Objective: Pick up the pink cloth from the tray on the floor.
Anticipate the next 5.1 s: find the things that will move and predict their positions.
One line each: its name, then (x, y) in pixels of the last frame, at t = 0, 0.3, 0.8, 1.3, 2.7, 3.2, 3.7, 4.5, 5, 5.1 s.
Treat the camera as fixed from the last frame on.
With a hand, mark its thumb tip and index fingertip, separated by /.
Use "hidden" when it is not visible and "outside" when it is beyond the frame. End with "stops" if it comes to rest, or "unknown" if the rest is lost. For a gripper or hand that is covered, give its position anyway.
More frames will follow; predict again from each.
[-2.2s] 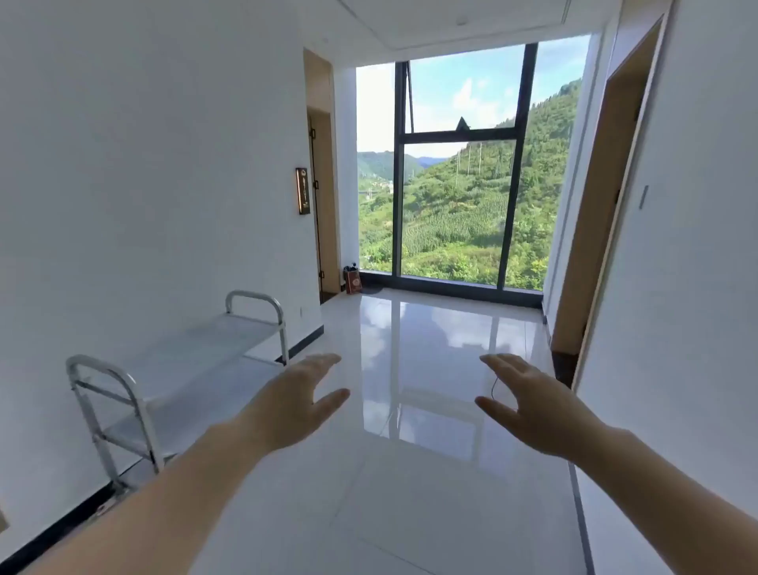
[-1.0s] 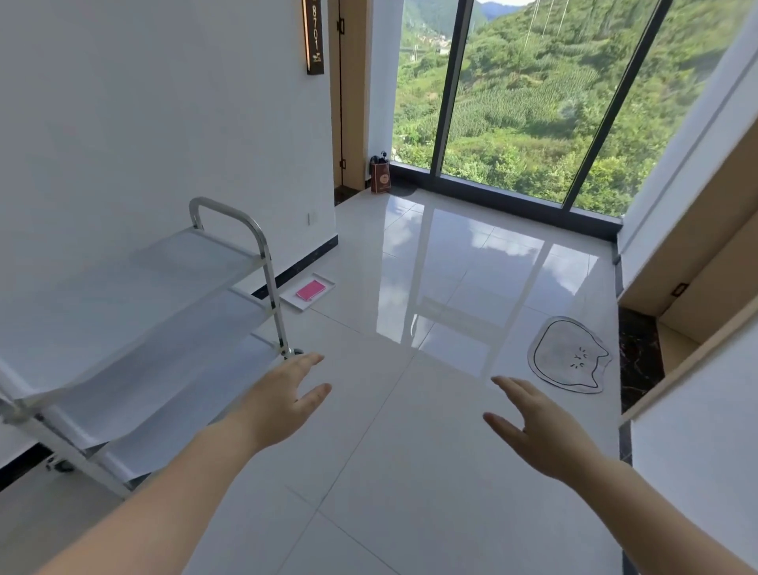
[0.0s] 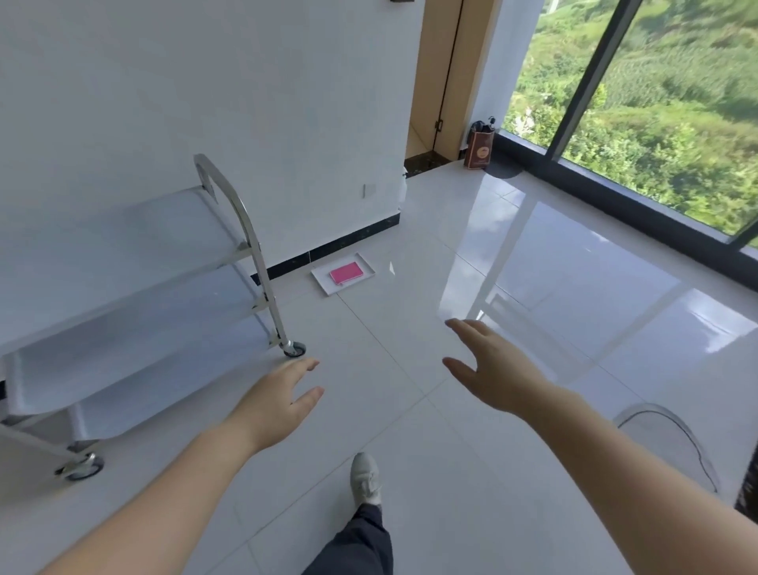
pink cloth: (346, 273) (346, 273) (346, 273) (346, 273) (346, 273) (346, 273) (344, 274) (321, 202) (282, 71) (282, 46)
left hand: (319, 386)/(318, 357) (351, 302)/(347, 286) (386, 231)/(381, 222) (413, 200)/(401, 195) (344, 176)/(335, 176) (335, 250)/(330, 250) (332, 273)/(328, 270) (307, 211)/(301, 207) (268, 84)/(264, 81) (269, 62)/(266, 58)
right hand: (444, 355)/(447, 315) (448, 285)/(445, 258) (477, 230)/(473, 214) (469, 172)/(459, 162) (373, 163)/(362, 163) (357, 242)/(352, 242) (353, 267)/(352, 268) (324, 201)/(320, 202) (287, 50)/(278, 54) (287, 21)/(277, 24)

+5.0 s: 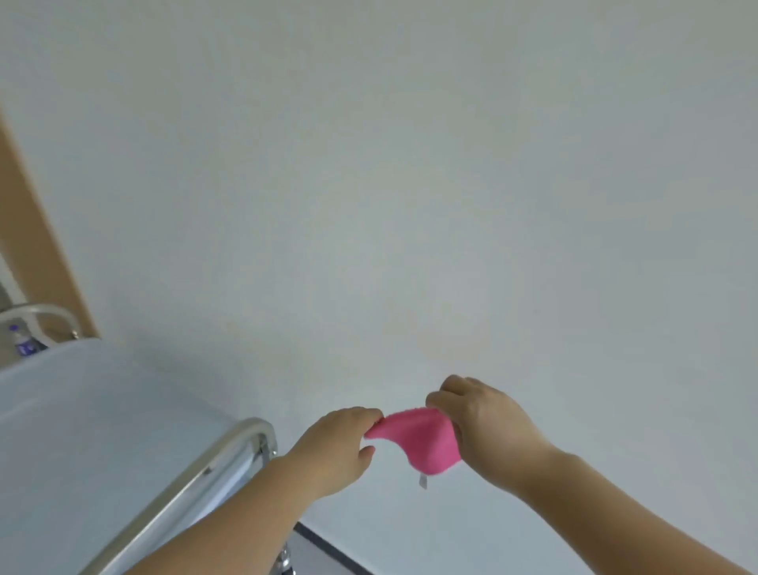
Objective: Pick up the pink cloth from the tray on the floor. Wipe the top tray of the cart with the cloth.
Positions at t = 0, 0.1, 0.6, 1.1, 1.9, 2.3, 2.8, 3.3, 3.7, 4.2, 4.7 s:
pink cloth: (428, 436) (430, 417) (243, 462) outside outside outside outside outside outside (133, 510) (199, 466)
left hand: (374, 439)/(383, 421) (369, 427)/(380, 409) (128, 500)/(134, 487) outside outside outside outside outside/(7, 513) outside/(22, 503) outside/(28, 502) outside/(30, 502)
right hand: (457, 420)/(430, 413) (462, 393)/(425, 386) (346, 358)/(210, 338) outside outside (51, 455)/(43, 465) outside outside/(13, 567) outside/(27, 555) (133, 494)/(169, 467) (198, 444)/(230, 431)

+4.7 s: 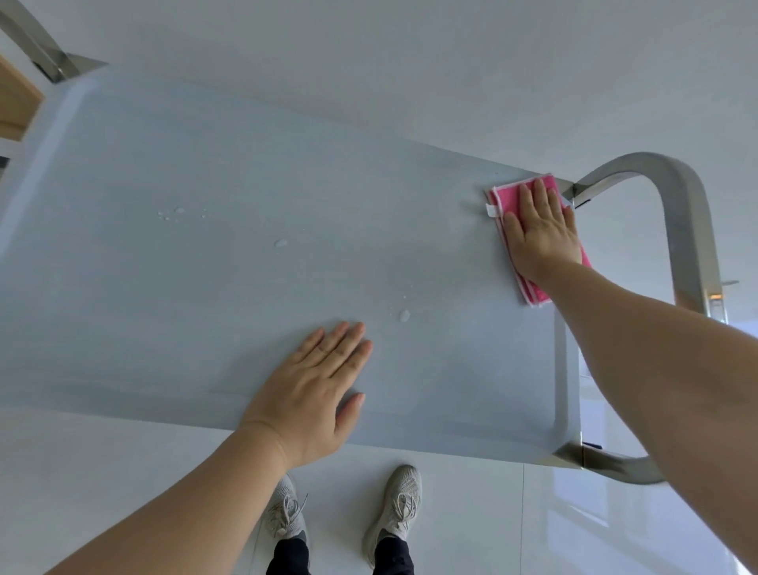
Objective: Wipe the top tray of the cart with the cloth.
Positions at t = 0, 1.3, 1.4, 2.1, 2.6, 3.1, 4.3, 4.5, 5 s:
pink cloth: (539, 239) (455, 367) (461, 322) (455, 209) (384, 330) (350, 377) (341, 195) (310, 252) (282, 361)
left hand: (357, 393)/(360, 342) (337, 383)/(341, 338) (330, 377)/(332, 334) (228, 360)/(239, 320) (227, 359)/(239, 320) (224, 359)/(239, 319) (221, 359)/(235, 318) (217, 353)/(218, 317) (103, 326)/(123, 300)
right hand: (510, 213)/(527, 185) (416, 362)/(415, 313) (422, 313)/(425, 267) (429, 184)/(440, 150) (342, 315)/(352, 266) (315, 380)/(306, 328) (304, 185)/(307, 145) (269, 247)/(270, 205) (242, 360)/(239, 307)

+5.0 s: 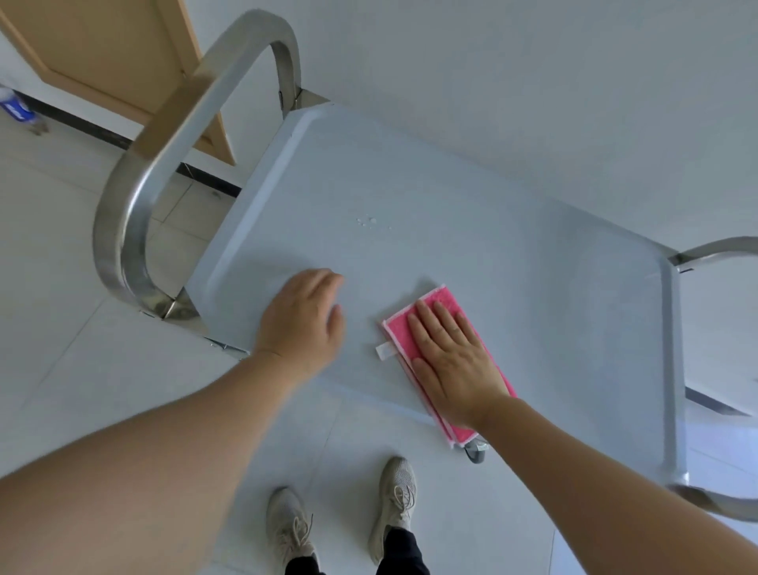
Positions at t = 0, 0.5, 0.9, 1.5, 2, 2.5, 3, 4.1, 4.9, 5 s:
pink cloth: (448, 363) (403, 360) (425, 275) (426, 180) (367, 259) (355, 276) (381, 182) (290, 212) (248, 312) (246, 325)
left hand: (334, 305)/(332, 288) (257, 277)/(259, 246) (262, 282)/(262, 248) (257, 281)/(260, 251) (257, 277)/(262, 244) (259, 275)/(262, 236) (259, 275)/(262, 230) (236, 285)/(238, 275) (206, 476)/(216, 457) (201, 487)/(213, 467)
right hand: (415, 355)/(413, 311) (369, 365)/(359, 322) (396, 265)/(392, 232) (403, 161)/(408, 131) (333, 245)/(339, 211) (322, 267)/(319, 230) (352, 167)/(354, 135) (249, 214)/(236, 174) (195, 322)/(177, 274) (192, 335)/(177, 287)

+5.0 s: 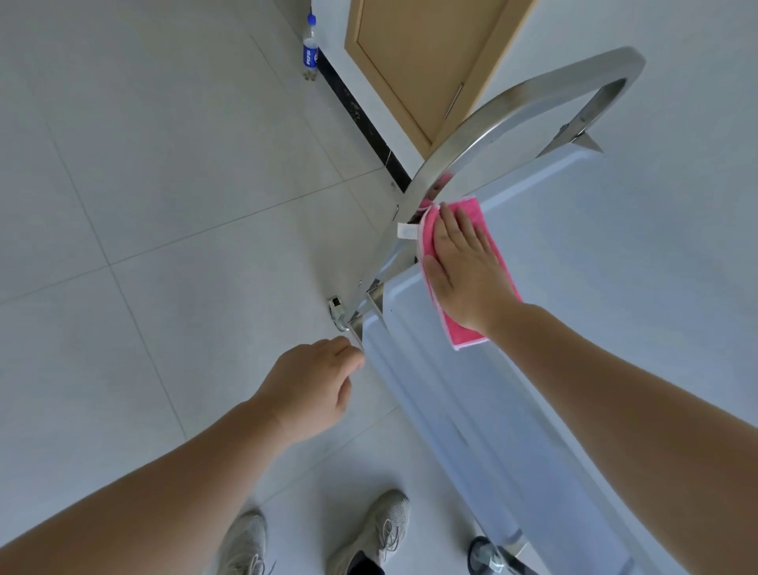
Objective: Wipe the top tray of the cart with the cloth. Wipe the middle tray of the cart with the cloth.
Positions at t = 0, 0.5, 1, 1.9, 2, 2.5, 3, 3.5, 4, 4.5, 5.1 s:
pink cloth: (468, 272) (443, 266) (486, 310) (646, 485) (666, 507) outside outside outside outside outside outside
left hand: (339, 377)/(355, 369) (300, 395)/(321, 388) (323, 457)/(343, 451) (445, 547)/(460, 548) (461, 557)/(477, 559) outside outside outside outside outside outside
right hand: (427, 250)/(435, 209) (414, 288)/(391, 240) (456, 333)/(440, 286) (604, 493)/(578, 443) (621, 515)/(595, 463) outside/(672, 548) outside outside outside outside outside

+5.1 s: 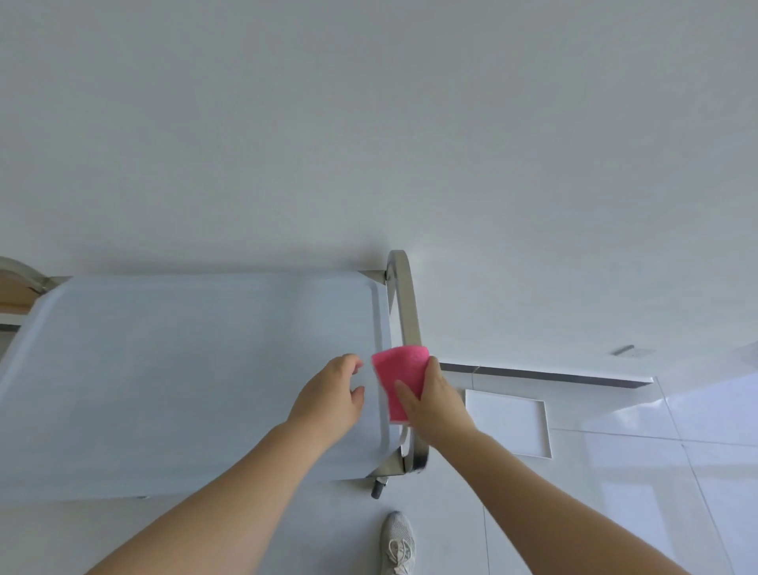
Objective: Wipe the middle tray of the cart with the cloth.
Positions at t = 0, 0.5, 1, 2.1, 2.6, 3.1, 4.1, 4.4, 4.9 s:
pink cloth: (403, 378) (408, 413) (398, 344) (360, 244) outside outside outside outside outside
left hand: (358, 383)/(359, 361) (250, 444)/(269, 421) (245, 394)/(265, 373) (193, 311)/(205, 289) outside outside outside outside outside
right hand: (401, 380)/(418, 371) (402, 426)/(437, 399) (406, 371)/(428, 321) (364, 250)/(364, 241) outside outside outside outside (19, 247)/(18, 251)

